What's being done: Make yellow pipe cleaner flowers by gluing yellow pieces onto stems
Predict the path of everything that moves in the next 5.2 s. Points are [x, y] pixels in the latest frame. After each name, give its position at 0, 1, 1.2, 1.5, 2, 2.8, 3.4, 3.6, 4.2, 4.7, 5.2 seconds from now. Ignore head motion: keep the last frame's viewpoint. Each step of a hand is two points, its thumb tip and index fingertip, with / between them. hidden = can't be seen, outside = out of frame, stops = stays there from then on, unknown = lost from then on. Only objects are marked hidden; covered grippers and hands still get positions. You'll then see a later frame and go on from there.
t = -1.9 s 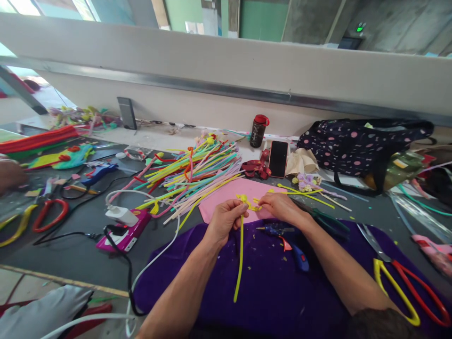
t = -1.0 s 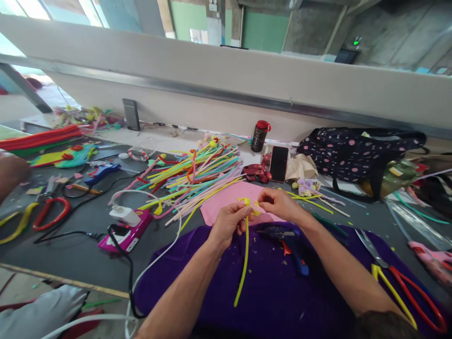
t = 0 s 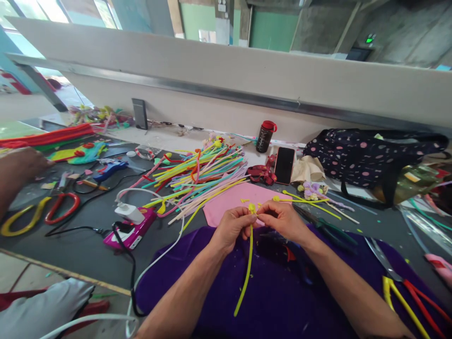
yellow pipe cleaner stem with bud: [251, 259] [252, 260] [252, 260] [252, 260] [256, 260] [262, 262] [259, 264] [258, 265] [253, 260] [260, 258] [260, 259]
right hand: [260, 216]/[259, 218] [261, 217]/[263, 220] [261, 218]/[262, 221] [261, 219]/[261, 221] [262, 220]/[263, 222] [262, 218]/[262, 222] [264, 207]/[260, 213] [261, 214]/[258, 213] [260, 215]/[260, 218] [262, 216]/[262, 219] [270, 215]/[268, 218]

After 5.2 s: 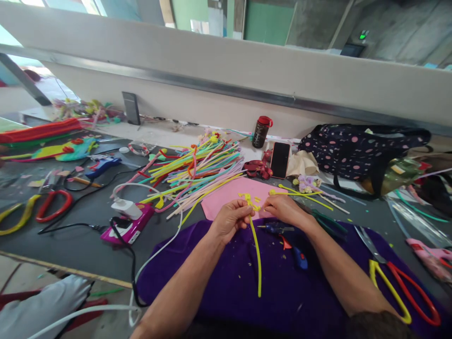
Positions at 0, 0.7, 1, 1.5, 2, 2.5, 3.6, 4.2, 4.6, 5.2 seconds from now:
yellow pipe cleaner stem with bud: [257, 248] [256, 248] [255, 247] [255, 248] [256, 249] [255, 250] [266, 250] [256, 251] stops
blue hot glue gun: [288, 237] [288, 237] [286, 232] [298, 231] [318, 213] [297, 194] [247, 199] [247, 199] [247, 199] [282, 197]
left hand: [253, 209]/[249, 210] [253, 209]/[249, 211] [253, 208]/[250, 212] [253, 207]/[250, 211] [255, 208]/[252, 212] [255, 209]/[253, 214] [260, 214]/[257, 219] [257, 212]/[254, 214] [261, 216]/[258, 219] [259, 215]/[258, 218]
right hand: [266, 208]/[265, 210] [270, 203]/[269, 205] [287, 229]/[296, 236] [301, 239]/[303, 242] [317, 222]/[314, 219] [303, 200]/[287, 201] [260, 210]/[257, 206] [261, 223]/[256, 218] [261, 222]/[258, 220] [277, 207]/[271, 202]

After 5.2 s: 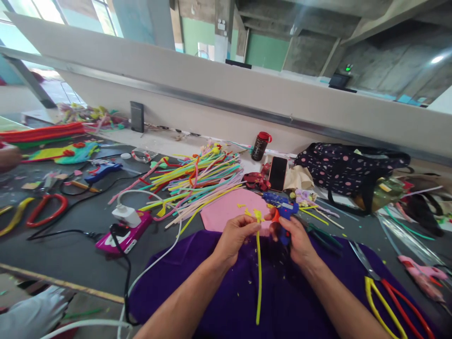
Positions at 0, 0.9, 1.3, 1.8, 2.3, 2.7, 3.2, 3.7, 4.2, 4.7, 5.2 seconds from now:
yellow pipe cleaner stem with bud: [260, 266] [259, 250] [260, 250] [258, 252] [258, 252] [257, 253] [257, 253] [256, 253] stops
blue hot glue gun: [284, 209] [290, 231] [288, 231] [288, 232] [288, 231] [287, 232] [286, 233] [284, 234] [285, 233] [284, 233] [288, 233]
left hand: [261, 226]/[259, 229] [252, 217]/[251, 218] [253, 217]/[252, 220] stops
right hand: [278, 219]/[272, 214] [283, 251]/[277, 247] [282, 252]/[276, 244] [281, 253]/[276, 246] [282, 252]/[277, 248] [281, 251]/[276, 246] [280, 252]/[276, 249] [278, 253]/[274, 248] [280, 252]/[276, 248] stops

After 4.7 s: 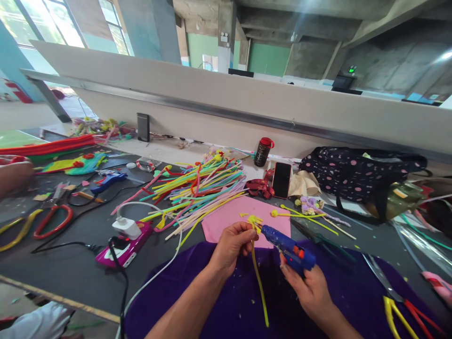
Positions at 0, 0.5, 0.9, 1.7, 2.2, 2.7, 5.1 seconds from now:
yellow pipe cleaner stem with bud: [256, 270] [256, 271] [255, 270] [254, 266] [244, 270] [246, 268] [247, 264]
blue hot glue gun: [288, 249] [292, 248] [289, 249] [303, 245] [276, 269] [275, 258] [285, 259]
left hand: [256, 231]/[254, 234] [256, 232]/[255, 233] [255, 232]/[254, 232] [250, 225]/[249, 231] [247, 226]/[246, 227] [249, 226]/[247, 228] [248, 224]/[247, 222]
right hand: [285, 269]/[280, 262] [288, 269]/[282, 261] [285, 269]/[280, 263] [298, 267]/[292, 253] [289, 293]/[284, 260] [283, 277]/[283, 249] [305, 232]/[296, 239]

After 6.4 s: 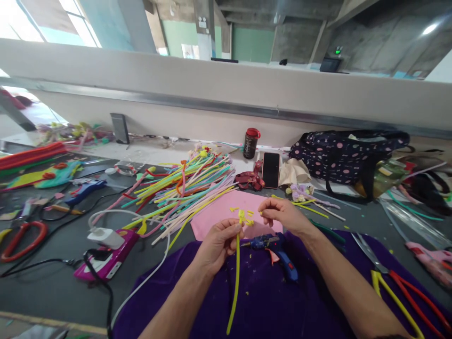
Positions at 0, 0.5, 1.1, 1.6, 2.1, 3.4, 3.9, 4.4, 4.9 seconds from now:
yellow pipe cleaner stem with bud: [238, 272] [237, 274] [227, 276] [221, 278] [219, 281] [207, 296] [252, 238] [250, 236] [251, 235]
small yellow pipe cleaner piece: [261, 214] [256, 220] [256, 230] [256, 235] [255, 238] hidden hidden hidden hidden
left hand: [242, 226]/[241, 228] [242, 226]/[243, 230] [247, 235]/[246, 242] [252, 243]/[247, 246] [253, 244]/[248, 247] [254, 241]/[251, 245] [253, 242]/[251, 246] [251, 240]/[250, 239] [249, 238]/[251, 237]
right hand: [262, 212]/[259, 213] [260, 220]/[254, 219] [260, 229]/[260, 231] [263, 232]/[259, 234] [262, 237]/[259, 240] [260, 236]/[257, 241] [260, 235]/[255, 240] stops

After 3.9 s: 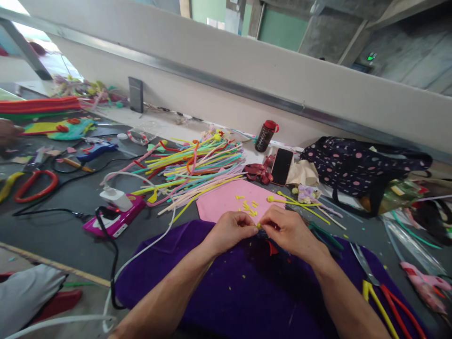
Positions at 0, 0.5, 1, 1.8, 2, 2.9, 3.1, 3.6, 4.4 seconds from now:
yellow pipe cleaner stem with bud: [258, 227] [256, 225] [256, 223] [218, 258] [218, 258] [221, 260] [222, 260] [220, 261] [215, 263]
left hand: [259, 231]/[255, 233] [257, 228]/[254, 227] [254, 226]/[255, 226] [254, 219]/[248, 223] [254, 221]/[247, 223] [255, 223]/[249, 225] [254, 224]/[249, 224] [255, 218]/[248, 223] [256, 220]/[255, 223]
right hand: [266, 225]/[261, 229] [265, 223]/[259, 226] [266, 223]/[261, 226] [263, 226]/[257, 209] [260, 234]/[252, 214] [259, 229]/[251, 222] [259, 228]/[251, 222] [256, 229]/[251, 212] [258, 218]/[256, 220]

